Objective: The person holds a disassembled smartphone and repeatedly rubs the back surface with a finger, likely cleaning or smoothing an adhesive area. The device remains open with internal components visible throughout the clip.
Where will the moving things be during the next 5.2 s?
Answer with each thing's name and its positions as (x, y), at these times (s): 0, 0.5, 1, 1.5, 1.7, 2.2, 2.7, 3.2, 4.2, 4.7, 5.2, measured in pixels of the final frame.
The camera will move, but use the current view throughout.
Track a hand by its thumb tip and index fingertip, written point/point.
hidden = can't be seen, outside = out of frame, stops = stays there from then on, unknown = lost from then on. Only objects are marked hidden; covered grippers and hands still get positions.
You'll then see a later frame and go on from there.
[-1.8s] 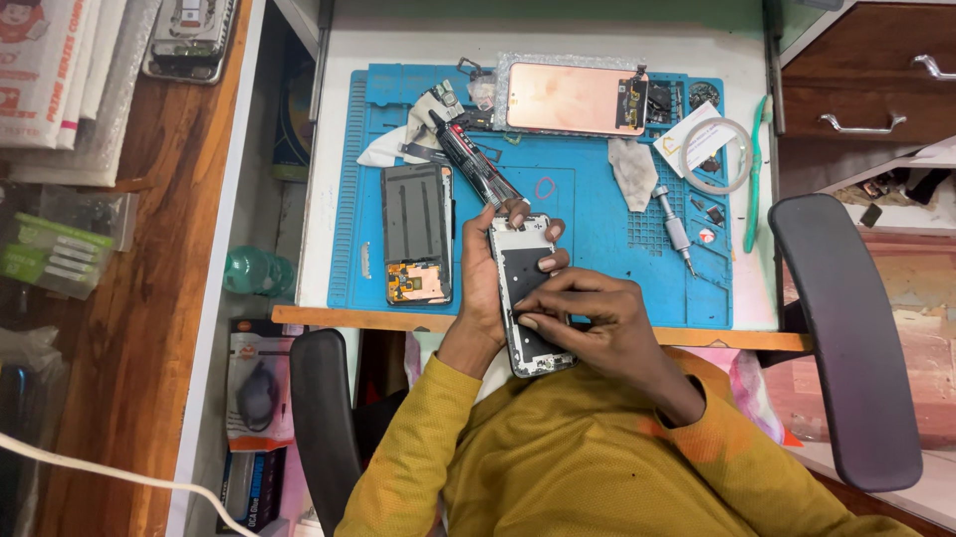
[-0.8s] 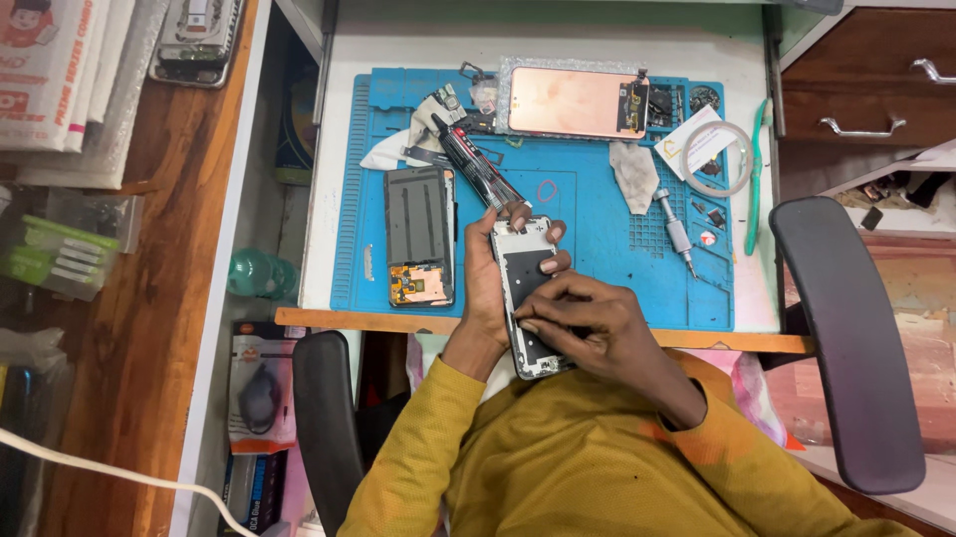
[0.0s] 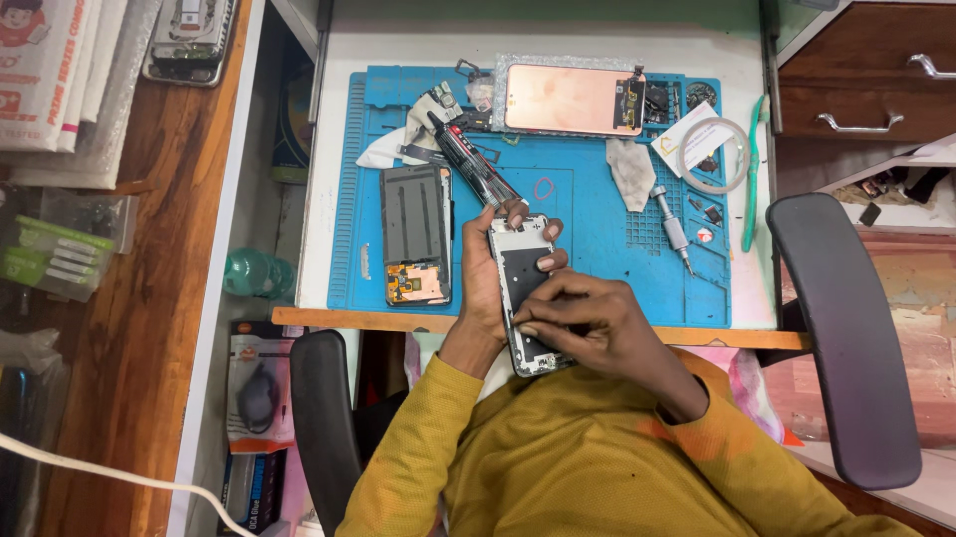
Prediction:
right hand: (534, 328)/(520, 311) (531, 330)/(517, 314) (535, 328)/(521, 311) (533, 320)/(523, 302) (538, 325)/(524, 307) (535, 312)/(532, 286) (533, 321)/(524, 305) (533, 325)/(522, 310) (536, 323)/(522, 309) (536, 331)/(521, 313) (539, 322)/(527, 304)

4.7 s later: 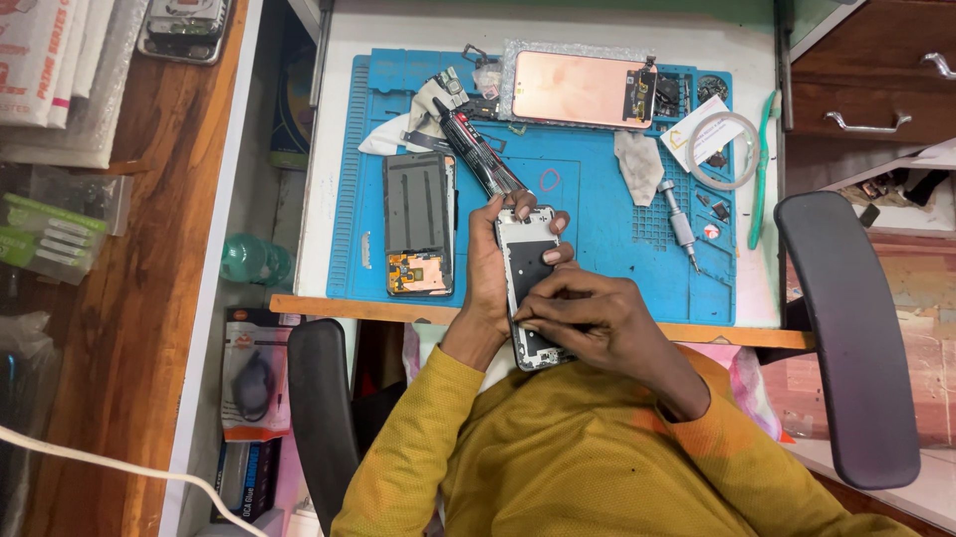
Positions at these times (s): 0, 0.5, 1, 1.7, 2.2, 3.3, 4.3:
right hand: (538, 326)/(523, 308) (541, 318)/(530, 300) (541, 331)/(529, 310) (538, 327)/(531, 305) (543, 318)/(534, 296) (644, 243)/(620, 244) outside/(949, 206)

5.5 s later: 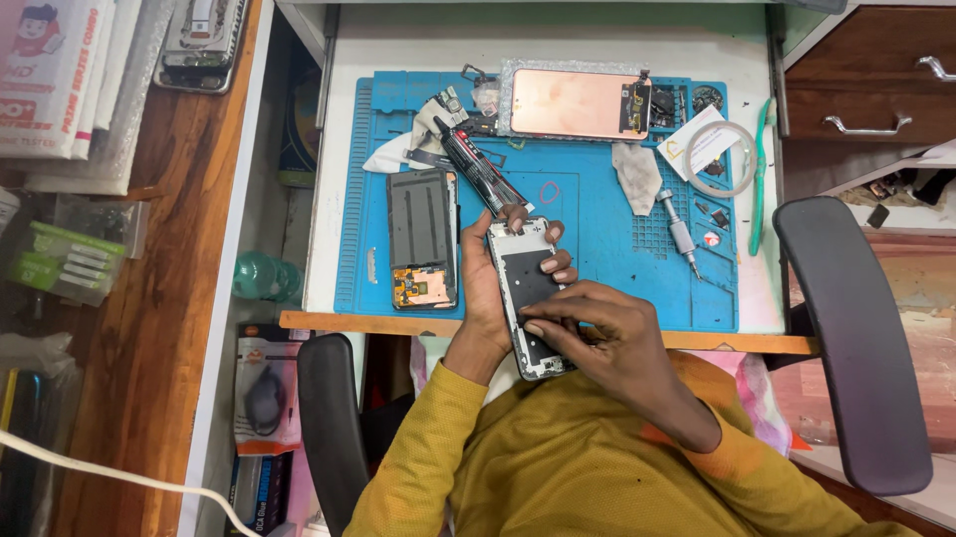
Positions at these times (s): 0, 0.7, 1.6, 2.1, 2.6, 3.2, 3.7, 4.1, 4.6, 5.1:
right hand: (536, 331)/(530, 306) (535, 342)/(526, 315) (535, 325)/(530, 303) (541, 339)/(528, 314) (535, 343)/(530, 319) (538, 329)/(528, 301) (536, 343)/(526, 318) (543, 348)/(532, 326) (533, 331)/(523, 310) (540, 347)/(528, 323)

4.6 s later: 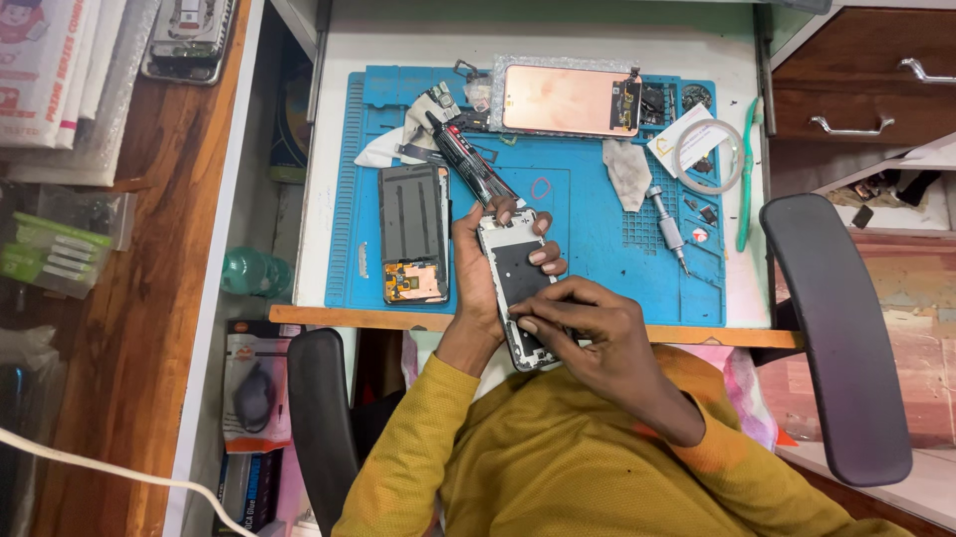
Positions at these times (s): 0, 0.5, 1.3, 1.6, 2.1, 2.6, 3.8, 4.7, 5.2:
disassembled smartphone frame, silver and black: (524, 291) (529, 291) (528, 289) (527, 289) (527, 290) (530, 294) (536, 299) (540, 312) (532, 319)
left hand: (476, 202)/(505, 224) (483, 201)/(509, 224) (484, 200)/(510, 222) (484, 200)/(510, 224) (482, 200)/(510, 223) (490, 202)/(516, 227) (499, 210)/(522, 235) (498, 217)/(523, 245) (492, 226)/(517, 253)
right hand: (530, 327)/(520, 306) (537, 343)/(525, 320) (537, 339)/(525, 315) (540, 347)/(526, 327) (535, 334)/(524, 312) (539, 347)/(521, 324) (538, 340)/(528, 319) (535, 357)/(526, 329) (539, 367)/(522, 348)

